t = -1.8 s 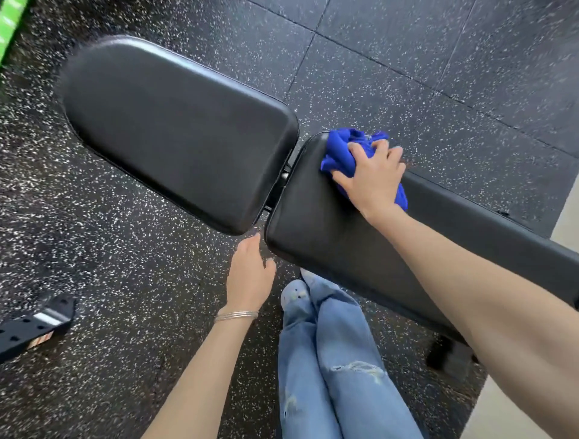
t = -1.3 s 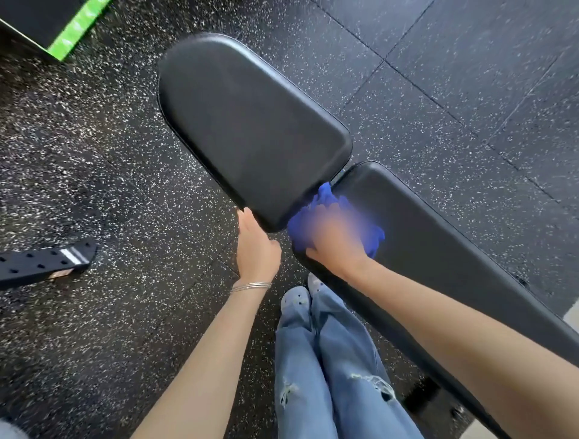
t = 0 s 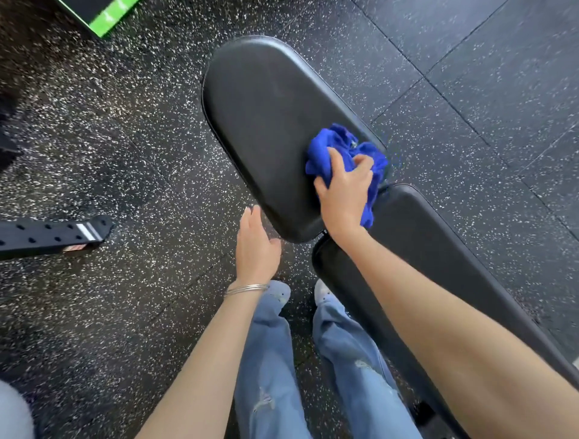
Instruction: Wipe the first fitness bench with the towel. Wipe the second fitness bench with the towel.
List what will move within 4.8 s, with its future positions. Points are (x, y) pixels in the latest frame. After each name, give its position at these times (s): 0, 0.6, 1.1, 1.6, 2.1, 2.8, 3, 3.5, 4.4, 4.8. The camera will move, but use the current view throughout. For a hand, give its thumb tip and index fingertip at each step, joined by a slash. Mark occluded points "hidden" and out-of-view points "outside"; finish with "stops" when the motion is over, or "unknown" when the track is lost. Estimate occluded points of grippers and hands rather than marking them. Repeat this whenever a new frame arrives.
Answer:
blue towel: (346, 168) (335, 269) hidden hidden hidden hidden hidden hidden hidden hidden
left hand: (269, 236)/(252, 204) (267, 248)/(276, 205) unknown
right hand: (321, 177)/(331, 152) (335, 289)/(336, 244) unknown

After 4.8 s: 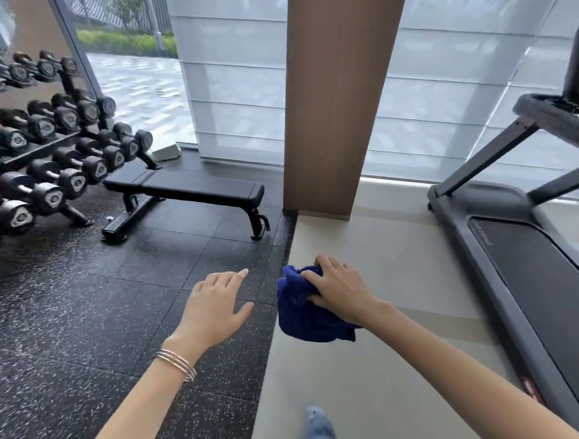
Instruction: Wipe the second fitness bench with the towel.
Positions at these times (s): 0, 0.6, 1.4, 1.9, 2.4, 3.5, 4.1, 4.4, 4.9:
blue towel: (311, 305) (301, 204) (252, 162) (235, 146) (233, 147) (243, 187) (246, 197) (257, 184) (247, 194)
left hand: (253, 298)/(246, 263) (267, 207)/(259, 187) (227, 160)/(222, 149) (212, 143)/(207, 136) (215, 144)/(213, 140) (227, 187)/(229, 183) (232, 186)/(234, 182) (236, 187)/(238, 181) (228, 188)/(230, 183)
right hand: (306, 286)/(304, 272) (298, 194)/(293, 188) (248, 156)/(247, 153) (232, 142)/(231, 139) (232, 145)/(233, 145) (237, 191)/(238, 187) (241, 201)/(242, 196) (252, 182)/(256, 180) (244, 198)/(246, 193)

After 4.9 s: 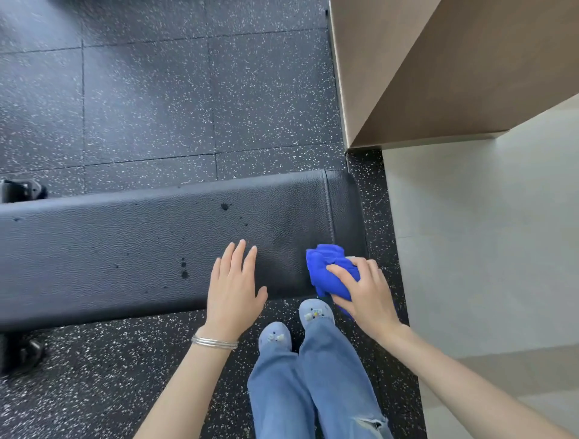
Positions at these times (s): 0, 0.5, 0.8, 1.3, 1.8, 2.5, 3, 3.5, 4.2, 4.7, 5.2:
blue towel: (337, 274) (245, 209) (271, 262) (205, 281) (260, 275) (293, 259) (212, 206) (234, 193) (217, 256) (177, 275) (90, 306)
left hand: (264, 282)/(252, 242) (172, 291)/(151, 249) (130, 300)/(111, 252) (117, 297)/(105, 248) (165, 306)/(164, 258) (210, 287)/(201, 242) (149, 292)/(125, 244) (90, 306)/(50, 250) (51, 305)/(27, 255) (36, 308)/(22, 263) (10, 331)/(7, 298)
right hand: (335, 301)/(333, 271) (219, 212)/(231, 190) (261, 285)/(258, 258) (190, 311)/(188, 278) (236, 279)/(255, 262) (270, 268)/(281, 246) (184, 209)/(197, 191) (215, 181)/(236, 175) (202, 245)/(226, 235) (168, 297)/(166, 269) (65, 330)/(74, 299)

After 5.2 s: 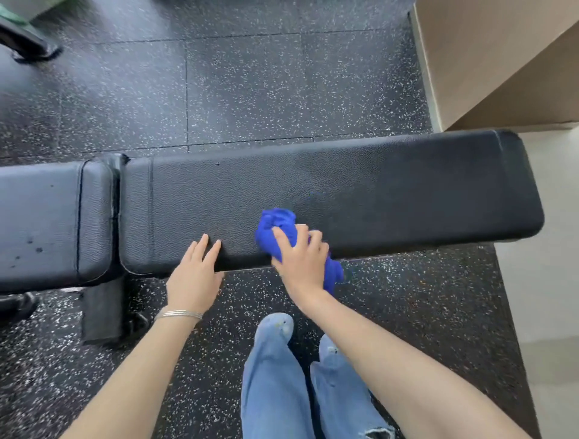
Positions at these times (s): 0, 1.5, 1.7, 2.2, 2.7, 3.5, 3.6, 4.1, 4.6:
blue towel: (293, 246) (340, 196) (238, 162) (333, 163) (191, 164) (150, 176) (155, 161) (183, 251) (178, 203)
left hand: (223, 267)/(215, 236) (144, 257)/(159, 222) (143, 257)/(158, 223) (149, 253)/(164, 212) (103, 257)/(92, 210) (88, 265)/(81, 216) (87, 264)/(80, 215) (80, 256)/(81, 216) (102, 270)/(93, 224)
right hand: (270, 268)/(277, 239) (331, 175)/(358, 171) (219, 155)/(236, 142) (318, 149)/(331, 143) (167, 158)/(181, 143) (134, 191)/(136, 166) (134, 155)/(144, 139) (179, 285)/(167, 250) (159, 205)/(173, 185)

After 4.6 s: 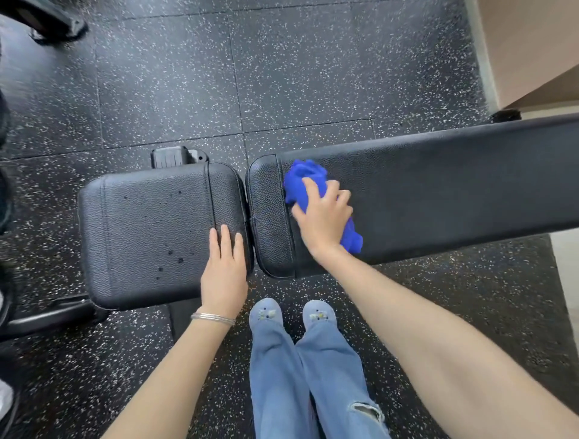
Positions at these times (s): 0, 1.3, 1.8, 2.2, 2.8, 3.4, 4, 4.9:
blue towel: (318, 203) (293, 223) (220, 235) (197, 185) (216, 204) (183, 220) (113, 245) (175, 287)
left hand: (247, 275)/(235, 229) (220, 282)/(224, 244) (125, 289)/(105, 248) (119, 287)/(97, 249) (121, 285)/(98, 246) (127, 293)/(98, 250) (108, 319)/(84, 293) (68, 286)/(62, 262)
right hand: (298, 206)/(310, 184) (293, 255)/(282, 225) (198, 262)/(202, 227) (178, 187)/(183, 161) (204, 211)/(210, 184) (191, 247)/(166, 224) (111, 277)/(96, 251) (174, 318)/(156, 298)

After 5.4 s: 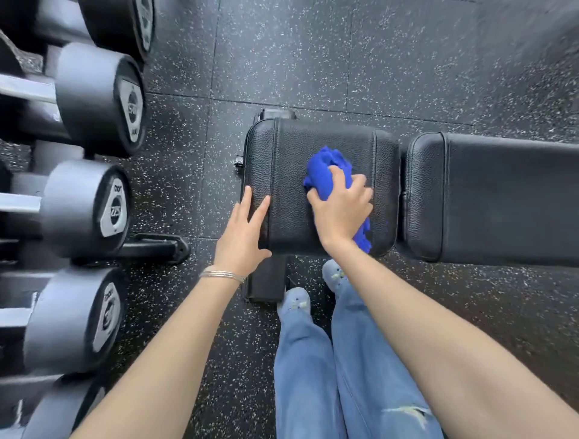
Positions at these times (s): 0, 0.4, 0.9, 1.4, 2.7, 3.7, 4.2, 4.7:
blue towel: (335, 192) (376, 228) (297, 131) (401, 145) (305, 145) (306, 235) (360, 202) (424, 139)
left hand: (269, 253)/(265, 195) (277, 238)/(265, 190) (275, 231)/(260, 182) (277, 228)/(258, 179) (251, 250)/(241, 209) (252, 246)/(233, 201) (306, 224)/(300, 175) (345, 222)/(350, 177)
right hand: (313, 189)/(332, 170) (376, 252)/(364, 221) (272, 122)/(282, 101) (384, 128)/(392, 124) (278, 147)/(285, 118) (295, 267)/(282, 243) (357, 209)/(361, 188) (418, 132)/(429, 107)

